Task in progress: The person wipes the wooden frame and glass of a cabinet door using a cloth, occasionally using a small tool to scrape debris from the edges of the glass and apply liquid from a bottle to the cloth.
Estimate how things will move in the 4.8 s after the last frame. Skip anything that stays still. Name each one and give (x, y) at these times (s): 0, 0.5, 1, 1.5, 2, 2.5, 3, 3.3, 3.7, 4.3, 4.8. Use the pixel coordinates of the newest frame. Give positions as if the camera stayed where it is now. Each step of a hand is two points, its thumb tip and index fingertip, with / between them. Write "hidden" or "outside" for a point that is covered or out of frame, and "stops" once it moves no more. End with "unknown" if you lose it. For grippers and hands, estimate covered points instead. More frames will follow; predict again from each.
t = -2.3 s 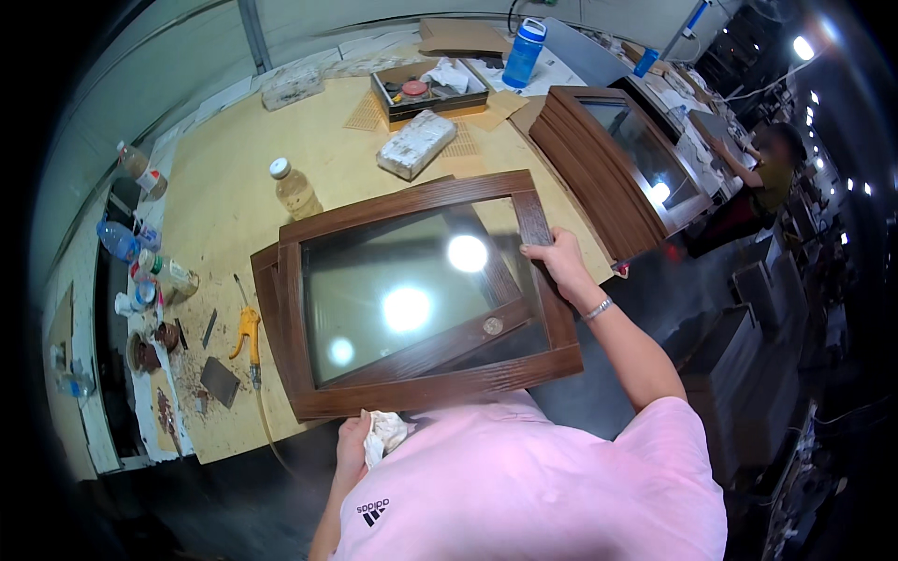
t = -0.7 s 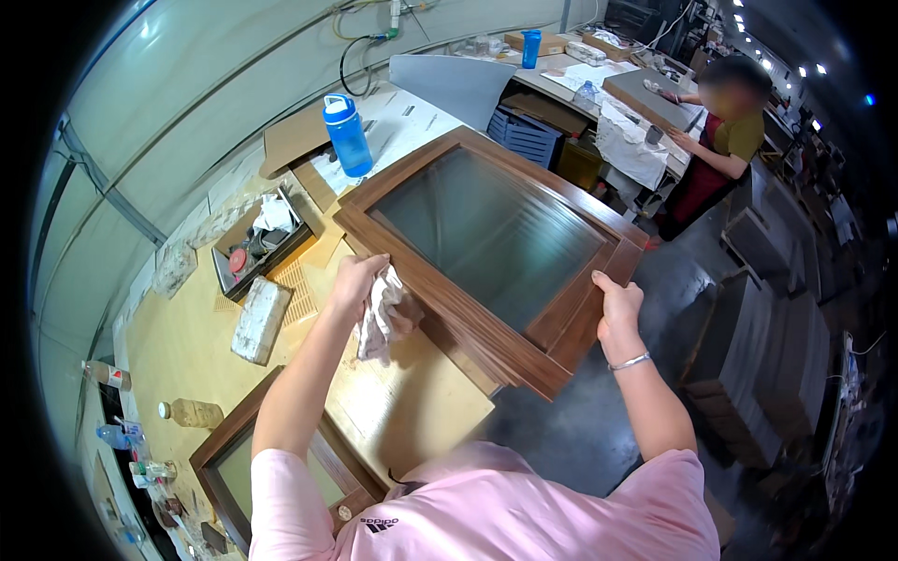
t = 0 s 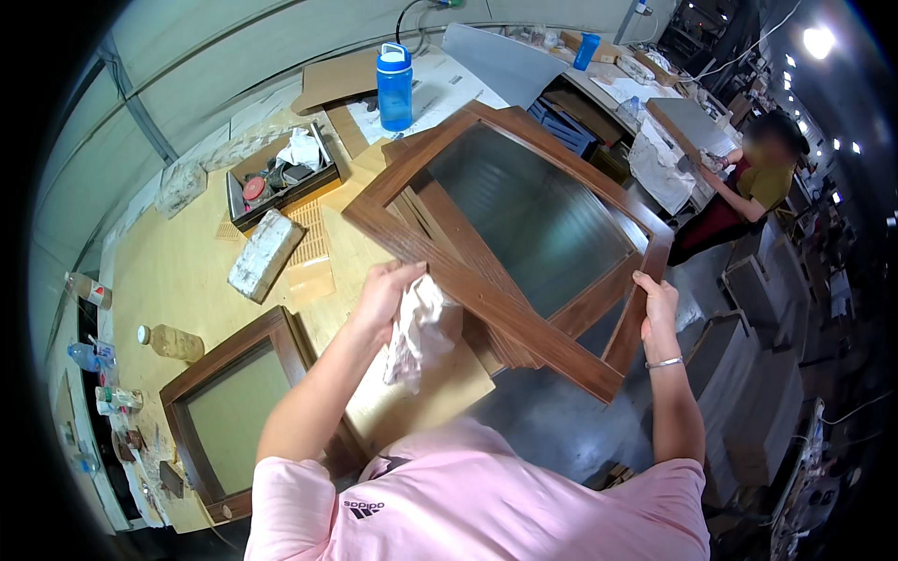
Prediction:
wooden cabinet door with glass pane: (516, 236) (521, 222) (514, 228) (524, 230) (522, 227) (520, 228) (512, 230) (503, 232) (488, 240) (459, 239) (453, 328)
stained white cloth: (418, 330) (407, 278) (399, 143) (407, 165) (415, 161) (402, 179) (384, 209) (382, 256) (385, 318) (354, 366) (354, 401)
left hand: (422, 265)/(422, 276) (424, 215)/(422, 229) (455, 118)/(462, 103) (450, 152)/(460, 146) (458, 140)/(470, 137) (445, 148)/(452, 143) (411, 173)/(421, 167) (372, 198)/(374, 202) (385, 261)/(381, 254) (355, 344)/(342, 307) (332, 349)/(344, 330)
right hand: (635, 273)/(640, 270) (619, 274)/(622, 283) (583, 181)/(605, 179) (567, 173)/(586, 185) (565, 171)/(584, 183) (566, 171)/(585, 182) (562, 173)/(582, 182) (561, 172)/(578, 170) (546, 184)/(560, 176) (551, 170)/(569, 171) (546, 262)/(566, 251)

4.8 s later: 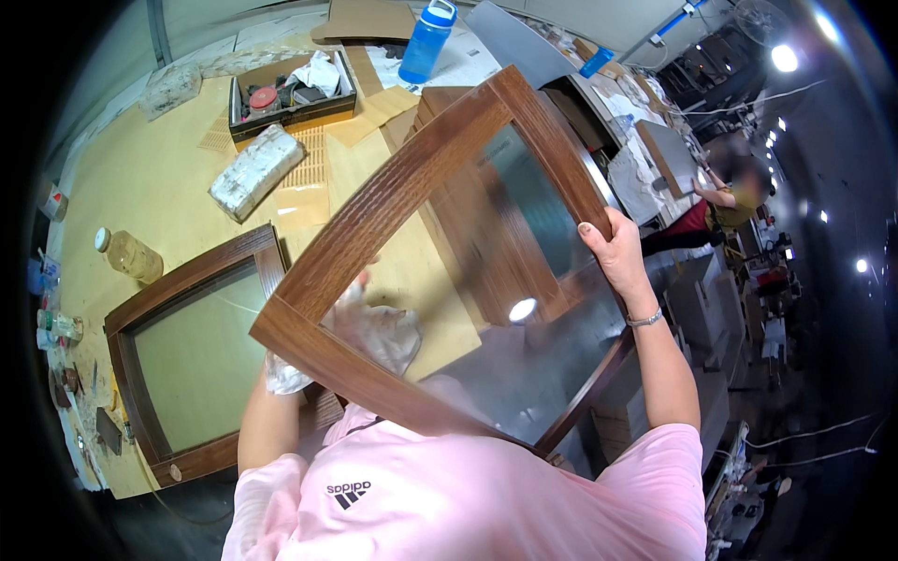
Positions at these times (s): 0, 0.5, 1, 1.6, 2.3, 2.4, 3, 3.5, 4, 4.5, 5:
wooden cabinet door with glass pane: (470, 273) (470, 309) (470, 305) (472, 304) (445, 321) (445, 321) (452, 309) (456, 309) (463, 307) (453, 311) (465, 320)
stained white cloth: (358, 337) (427, 320) (419, 306) (409, 316) (279, 296) (287, 296) (388, 321) (416, 307) (406, 335) (270, 256) (305, 263)
left hand: (345, 273)/(357, 257) (412, 285)/(415, 261) (440, 238)/(444, 219) (408, 310)/(419, 294) (363, 262)/(390, 240) (359, 273)/(384, 252) (401, 263)/(407, 252) (439, 258)/(441, 225) (410, 288)/(421, 256) (375, 271)/(409, 248) (373, 269)/(398, 250)
right hand: (578, 226)/(587, 223) (586, 272)/(596, 269) (577, 272)/(590, 270) (577, 272)/(590, 270) (537, 257)/(573, 263) (536, 260)/(572, 266) (561, 262)/(576, 270) (568, 272)/(579, 272) (568, 272)/(580, 271) (550, 266)/(575, 269) (544, 269)/(573, 272)

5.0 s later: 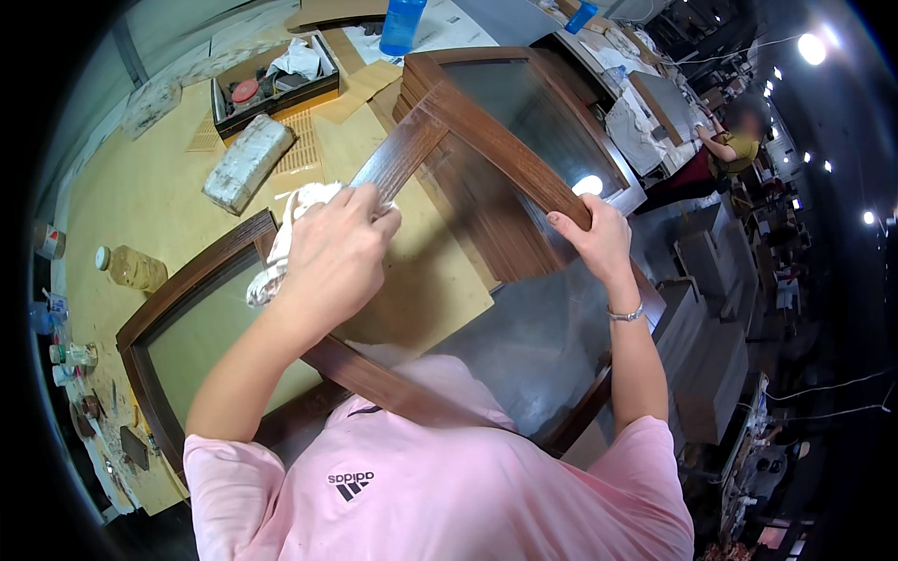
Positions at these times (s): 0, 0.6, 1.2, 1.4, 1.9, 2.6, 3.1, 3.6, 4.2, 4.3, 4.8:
wooden cabinet door with glass pane: (470, 278) (487, 292) (485, 293) (466, 308) (470, 309) (489, 288) (503, 279) (549, 168) (517, 138) (518, 137) (508, 154)
stained white cloth: (297, 238) (308, 231) (330, 272) (360, 274) (376, 269) (390, 296) (353, 369) (443, 252) (424, 195) (424, 194) (349, 105)
left hand: (367, 234)/(390, 212) (375, 225)/(384, 210) (303, 213)/(317, 205) (354, 248)/(368, 242) (393, 231)/(401, 225) (349, 269)/(357, 258) (402, 379)/(413, 374) (446, 158)/(454, 171) (437, 125)/(435, 144) (439, 128)/(433, 146) (367, 48)/(370, 42)
right hand: (545, 217)/(576, 217) (528, 215)/(558, 209) (542, 219)/(568, 224) (535, 216)/(559, 218) (543, 229)/(567, 217) (576, 247)/(589, 246) (592, 246)/(603, 255) (605, 110)/(619, 130) (560, 93)/(574, 109) (561, 95)/(575, 111) (562, 100)/(586, 106)

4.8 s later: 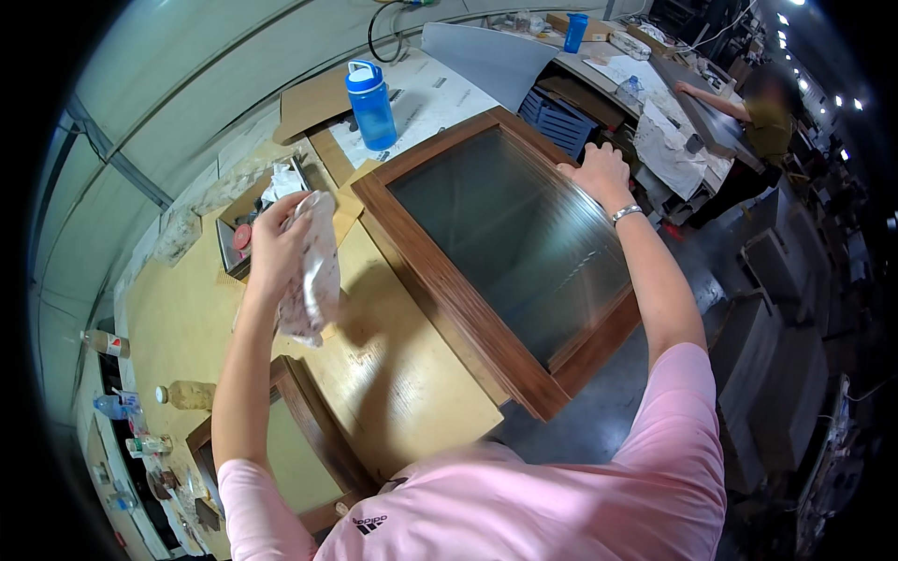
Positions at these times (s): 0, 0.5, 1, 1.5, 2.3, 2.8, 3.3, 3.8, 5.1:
stained white cloth: (309, 273) (358, 199) (386, 184) (386, 195) (481, 384) (310, 473) (304, 493) (265, 513) (276, 494)
left hand: (304, 211)/(308, 197) (423, 151)/(431, 143) (411, 133)/(408, 130) (426, 144)/(421, 145) (512, 451)/(526, 448) (258, 486)/(251, 465) (240, 501)/(236, 482) (239, 521)/(223, 507) (277, 497)/(265, 483)
right hand: (557, 167)/(590, 162) (556, 174)/(581, 183) (558, 176)/(585, 185) (557, 176)/(583, 184) (555, 167)/(581, 170) (440, 214)/(454, 190) (370, 499)/(363, 480) (357, 486)/(349, 466) (363, 505)/(357, 486)

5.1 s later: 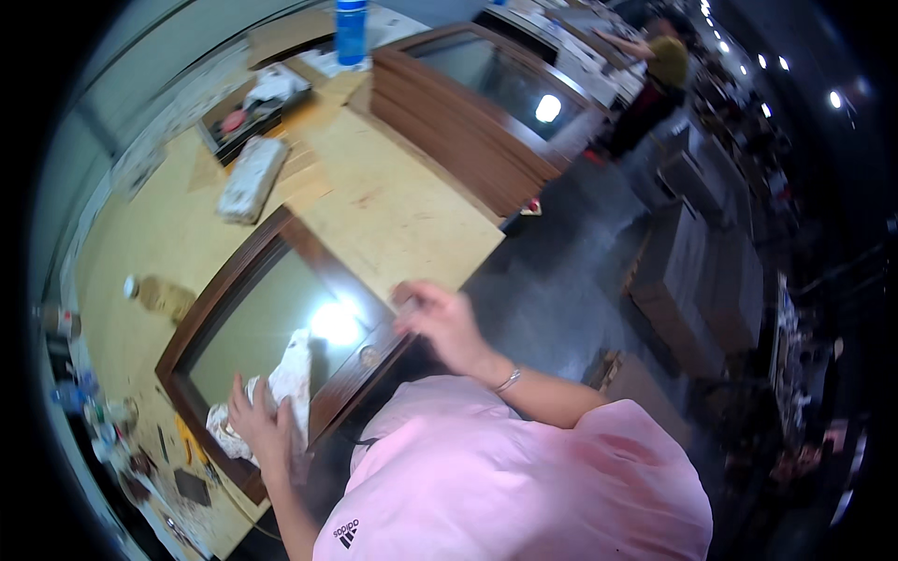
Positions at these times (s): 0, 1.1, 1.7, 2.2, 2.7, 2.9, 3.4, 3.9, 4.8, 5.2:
stained white cloth: (274, 400) (489, 173) (492, 178) (492, 177) (493, 180) (492, 182) (529, 148) (497, 162) (509, 140) (496, 154)
small gray sanding block: (407, 304) (580, 166) (565, 144) (559, 150) (582, 177) (570, 175) (565, 120) (576, 190) (564, 105) (564, 105)
left hand: (275, 406)/(259, 385) (487, 154)/(512, 132) (489, 156)/(512, 134) (488, 157)/(513, 133) (487, 158)/(512, 135) (483, 160)/(508, 136) (532, 124)/(540, 114) (492, 132)/(496, 125) (551, 182)/(564, 169) (523, 174)/(536, 163)
right hand: (405, 316)/(394, 295) (576, 177)/(576, 159) (568, 155)/(562, 140) (572, 159)/(559, 151) (588, 182)/(578, 168) (575, 183)/(572, 166) (564, 131)/(568, 115) (567, 198)/(574, 179) (555, 103)/(558, 105) (556, 104)/(560, 105)

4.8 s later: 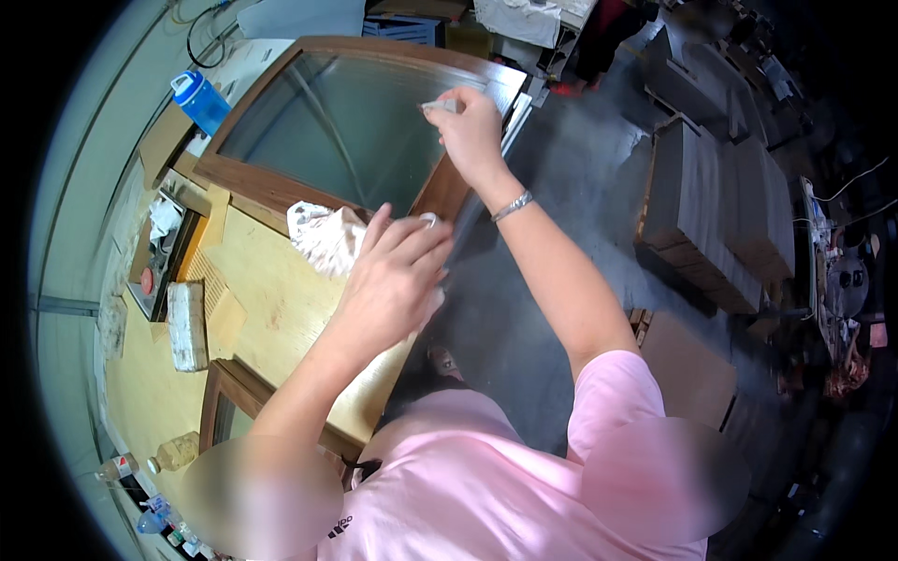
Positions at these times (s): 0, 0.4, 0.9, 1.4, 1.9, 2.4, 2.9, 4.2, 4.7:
wooden cabinet door with glass pane: (253, 421) (253, 421) (253, 421) (253, 421) (253, 421) (253, 421) (253, 421) (247, 533) outside
stained white cloth: (344, 245) (337, 273) (328, 342) (274, 445) (242, 496) (257, 459) (296, 455) (321, 408) (337, 458)
small gray sanding block: (441, 107) (440, 106) (448, 111) (307, 240) (257, 526) outside stops
yellow air blow gun: hidden hidden hidden hidden (245, 533) (245, 533) (240, 519) outside outside
left hand: (430, 272)/(444, 244) (388, 275)/(400, 250) (253, 318)/(261, 313) (215, 455)/(219, 447) (267, 526)/(250, 522) outside (261, 519)/(241, 516) outside outside
right hand: (426, 109)/(436, 106) (428, 110)/(439, 105) (437, 113)/(442, 109) (315, 248)/(306, 218) (265, 518)/(246, 496) (268, 469)/(235, 453) (315, 471)/(297, 470) (323, 451)/(316, 430) (328, 498)/(314, 498)

